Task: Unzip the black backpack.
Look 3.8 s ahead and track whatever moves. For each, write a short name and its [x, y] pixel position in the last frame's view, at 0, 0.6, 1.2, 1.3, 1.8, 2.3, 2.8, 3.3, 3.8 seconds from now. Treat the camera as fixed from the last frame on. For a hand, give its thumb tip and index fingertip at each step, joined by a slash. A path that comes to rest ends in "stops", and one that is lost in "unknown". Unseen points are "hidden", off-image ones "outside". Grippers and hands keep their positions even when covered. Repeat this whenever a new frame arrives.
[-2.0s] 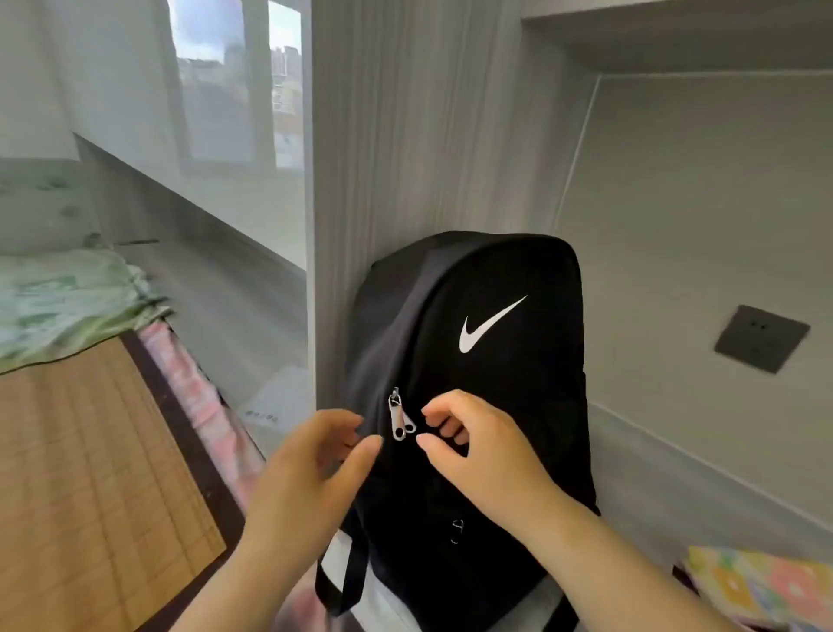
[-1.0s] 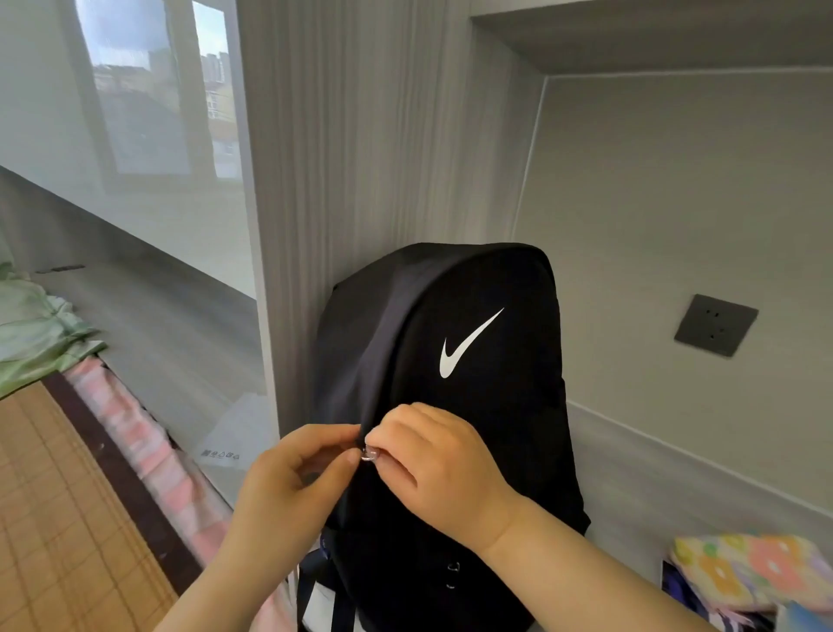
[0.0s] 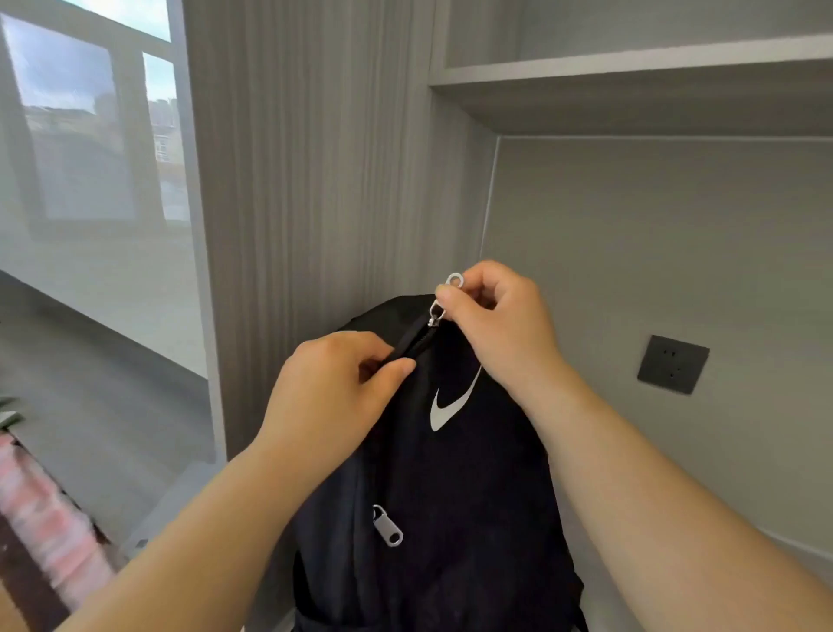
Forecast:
black Nike backpack: [429, 476] [428, 459] [422, 446] [424, 457] [434, 470] [442, 469] [430, 505] [425, 504] [425, 495]
left hand: [413, 352]/[406, 360] [464, 313]/[453, 274] [441, 273]/[446, 283] [455, 288]/[457, 296] [424, 327]/[414, 295] [396, 517]/[367, 552] [404, 495]/[370, 520] [413, 524]/[416, 567] [411, 540]/[412, 574]
right hand: [430, 280]/[443, 302] [505, 275]/[514, 289] [557, 397]/[564, 407] [562, 420]/[564, 429] [543, 372]/[536, 294] [389, 489]/[432, 514] [412, 432]/[412, 470] [431, 446]/[416, 486] [445, 441]/[429, 483]

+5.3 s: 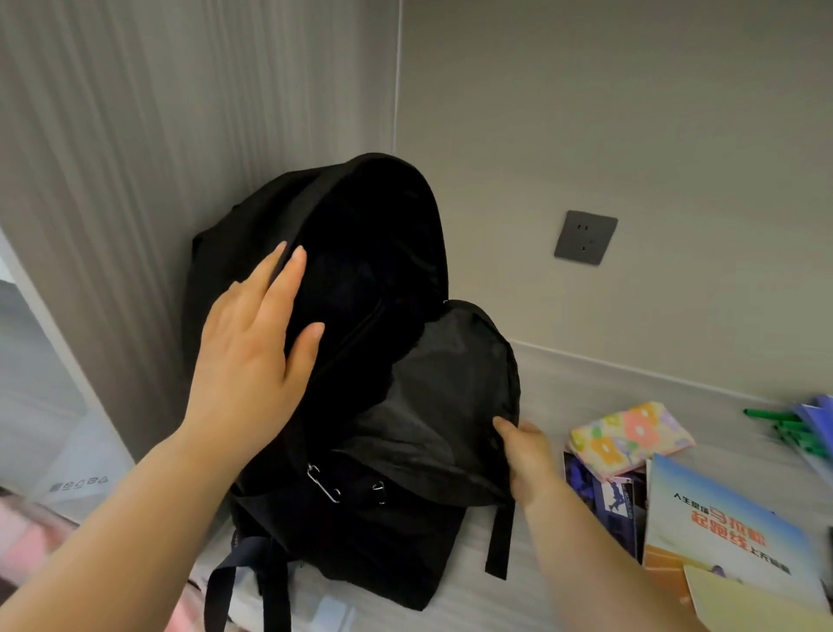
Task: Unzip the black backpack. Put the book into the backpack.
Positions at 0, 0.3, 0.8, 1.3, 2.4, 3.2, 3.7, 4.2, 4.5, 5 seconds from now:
black Nike backpack: [358, 384] [349, 380] [466, 432] stops
yellow and blue notebook: [755, 607] [755, 607] [755, 607] outside outside outside stops
stack of books with blue and orange cover: [729, 541] [729, 541] [729, 541] [729, 541] [729, 541] outside outside [822, 569] outside outside
left hand: [319, 324]/[293, 247] [324, 329]/[301, 263] [563, 484]/[577, 477] outside/[783, 578] outside [695, 555]/[669, 531] [677, 571]/[614, 547] [652, 506]/[628, 488] [708, 450]/[656, 410] [677, 466]/[686, 447]
right hand: [490, 418]/[486, 422] [495, 448]/[486, 448] [646, 514]/[634, 503] outside outside [829, 625]/[806, 585] outside/[762, 612] [762, 574]/[748, 540] [788, 483]/[813, 465] [770, 472]/[756, 460]

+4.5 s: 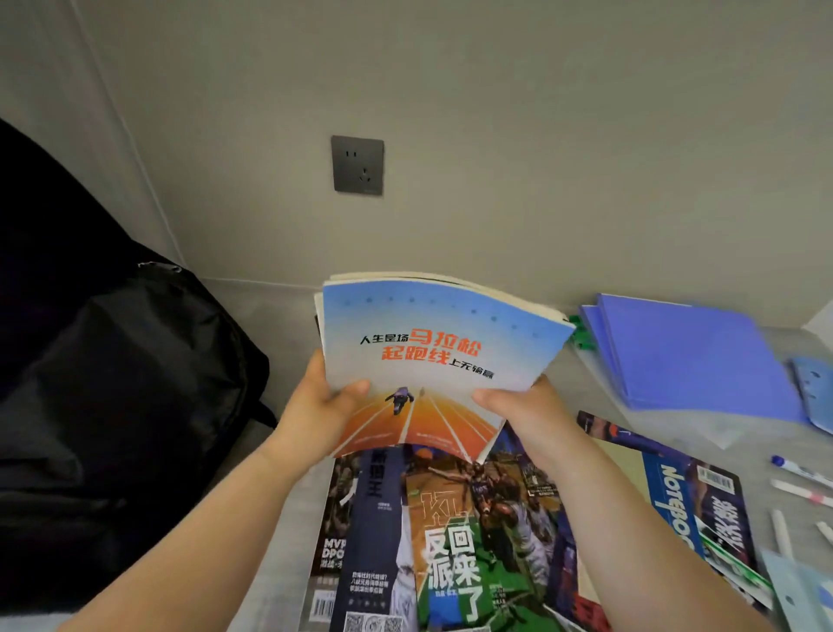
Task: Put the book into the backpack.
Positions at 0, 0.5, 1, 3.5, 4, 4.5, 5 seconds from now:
black Nike backpack: [111, 378] [111, 378] [111, 378] [111, 378] [91, 372] [47, 392] [38, 395]
stack of books with blue and orange cover: [423, 371] [426, 389] [405, 395] hidden hidden [70, 275] [57, 360]
left hand: [378, 378]/[359, 343] [380, 397]/[381, 377] [337, 392]/[337, 373] outside outside outside outside
right hand: [469, 392]/[475, 372] [459, 384]/[459, 373] [406, 343]/[392, 321] unknown

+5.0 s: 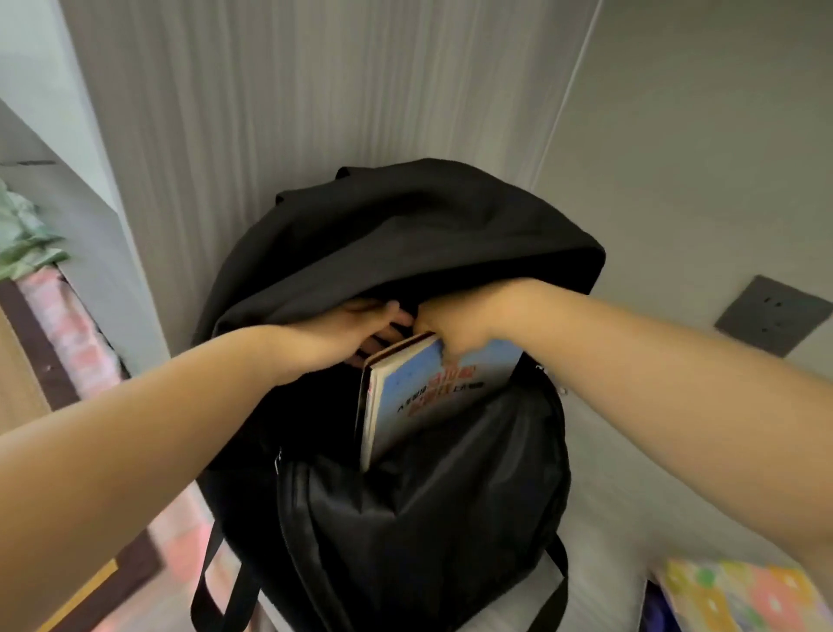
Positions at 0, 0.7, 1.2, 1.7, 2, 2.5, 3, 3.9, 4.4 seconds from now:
black Nike backpack: [391, 404] [378, 405] [384, 424] stops
stack of books with blue and orange cover: [436, 397] [418, 380] [428, 339] stops
stack of NBA magazines: outside outside outside outside outside outside outside outside [642, 599]
left hand: [399, 303]/[419, 320] [390, 320]/[376, 287] [518, 440]/[543, 422] outside outside outside outside outside outside
right hand: [439, 362]/[429, 354] [418, 311]/[410, 307] [592, 387]/[560, 355] outside outside outside outside outside outside

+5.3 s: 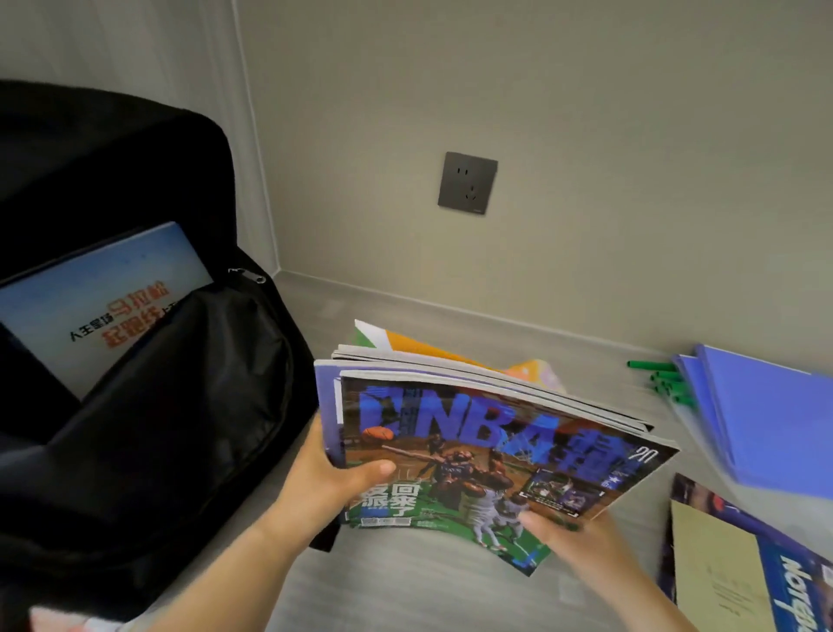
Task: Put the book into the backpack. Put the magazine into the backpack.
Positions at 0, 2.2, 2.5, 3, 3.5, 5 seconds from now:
black Nike backpack: [137, 358] [7, 406] outside outside outside [566, 437]
stack of NBA magazines: [482, 456] outside outside outside [32, 295] hidden
left hand: [389, 467]/[379, 425] [65, 424]/[100, 433] [34, 393]/[98, 422] [17, 374]/[89, 400] outside/[69, 379] [666, 628]/outside
right hand: [517, 517]/[520, 506] [169, 17]/outside [157, 180]/[101, 142] [81, 203]/[68, 201] [100, 278]/[90, 253] outside/[830, 607]

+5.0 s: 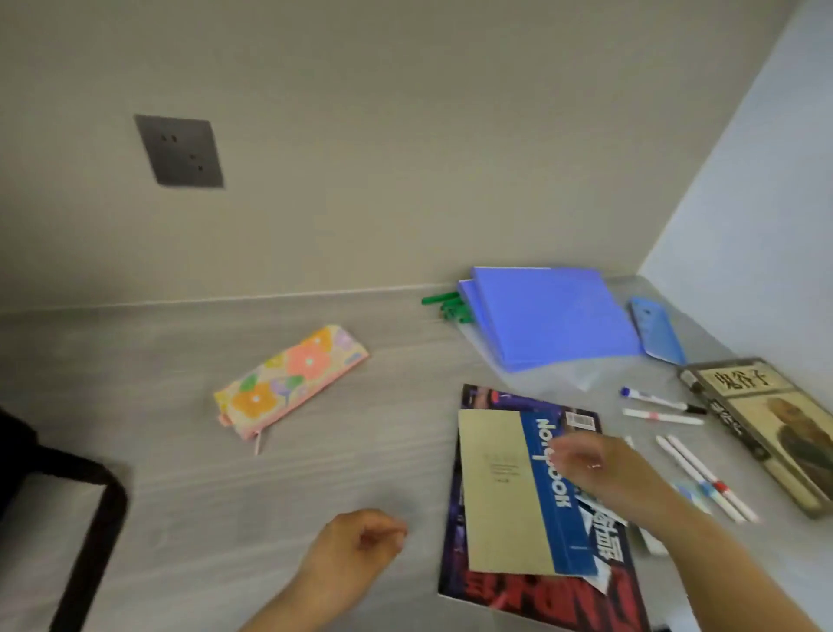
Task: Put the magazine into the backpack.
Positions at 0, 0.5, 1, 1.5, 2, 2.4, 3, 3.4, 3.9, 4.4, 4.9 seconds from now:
black Nike backpack: [16, 456] [16, 456] [16, 456] [16, 456] [16, 456] [16, 456] [16, 456] [16, 456] [16, 456] [16, 456] outside
yellow and blue notebook: [521, 491] [530, 487] [509, 477] [385, 448] [337, 455] [337, 455] [337, 455] [337, 455] [337, 455] [337, 455] hidden
Clippers cover NBA magazine: [540, 515] [540, 515] [540, 515] [540, 515] [540, 515] [553, 502] [470, 485] [366, 451] [150, 453] outside hidden
bunch of pen refill packets: [599, 521] [599, 521] [579, 473] [550, 432] [571, 433] [574, 434] [558, 413] [569, 418] [569, 418] hidden hidden
left hand: [419, 534]/[422, 549] [486, 485]/[461, 475] [477, 479]/[458, 475] [366, 446]/[353, 456] [450, 494]/[437, 463] [497, 514]/[501, 511] [403, 488]/[424, 487] [285, 483]/[309, 466] outside outside unknown
right hand: [550, 462]/[537, 449] [623, 497]/[623, 479] [548, 538]/[551, 501] [575, 459]/[584, 447] [494, 551]/[517, 539] [545, 509]/[553, 504] [560, 450]/[564, 442] [482, 417]/[494, 378] [211, 344]/[192, 344] unknown

